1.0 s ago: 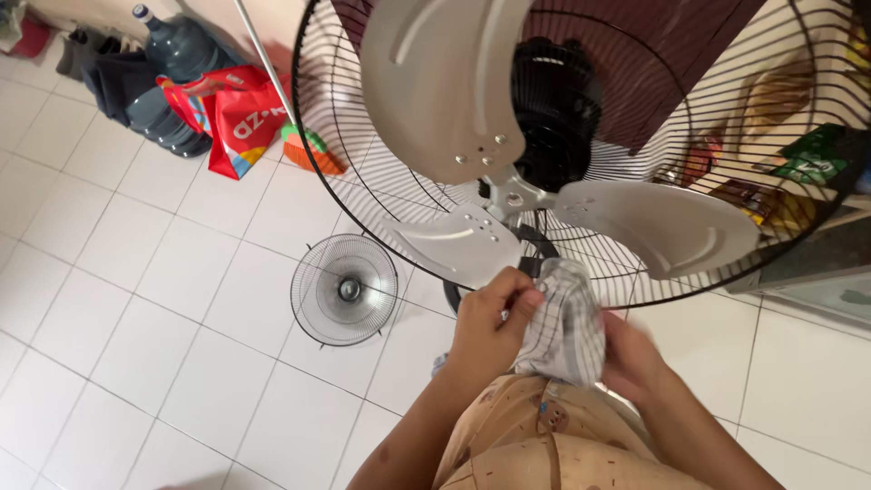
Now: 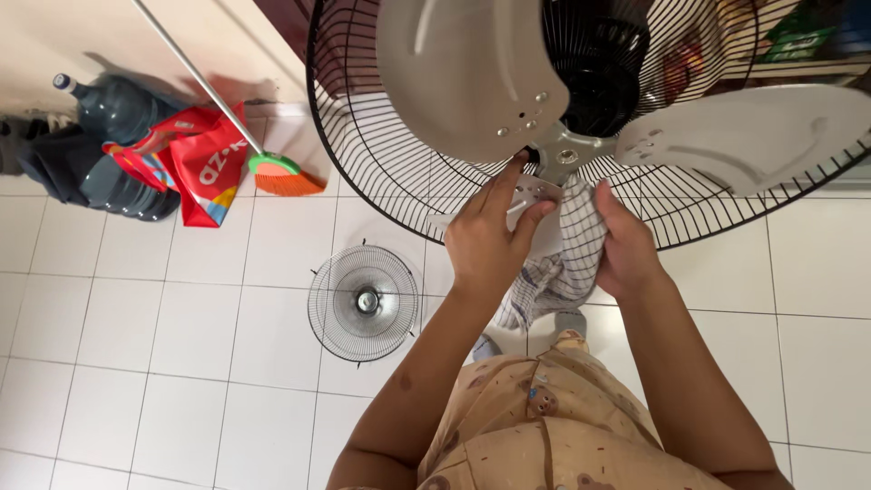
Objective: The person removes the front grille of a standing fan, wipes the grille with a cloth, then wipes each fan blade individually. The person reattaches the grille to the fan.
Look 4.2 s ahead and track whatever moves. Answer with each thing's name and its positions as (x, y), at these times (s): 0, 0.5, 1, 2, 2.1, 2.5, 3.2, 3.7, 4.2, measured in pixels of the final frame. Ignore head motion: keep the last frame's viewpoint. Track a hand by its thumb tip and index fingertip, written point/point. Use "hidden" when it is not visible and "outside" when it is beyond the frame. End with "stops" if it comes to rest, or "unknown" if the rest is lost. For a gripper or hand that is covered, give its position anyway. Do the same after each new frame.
white checkered cloth: (569, 259) (561, 278) (555, 288) (561, 290) (576, 278) (539, 308) (614, 319) (700, 325) outside
silver three-blade fan propeller: (566, 155) (564, 160) (564, 157) (550, 170) (545, 166) (554, 166) (557, 173) stops
left hand: (555, 204)/(518, 157) (550, 211)/(514, 176) (559, 214)/(518, 169) (550, 226)/(513, 191) (552, 223)/(515, 189) (561, 222)/(523, 193) (569, 312)/(558, 285) (629, 336)/(606, 330) (652, 140)/(623, 103)
right hand: (605, 188)/(559, 191) (607, 199)/(572, 197) (584, 178)/(542, 185) (653, 189)/(562, 212) (673, 184)/(569, 208) (579, 234)/(541, 226) (662, 309)/(625, 297) (860, 332)/(753, 268) outside

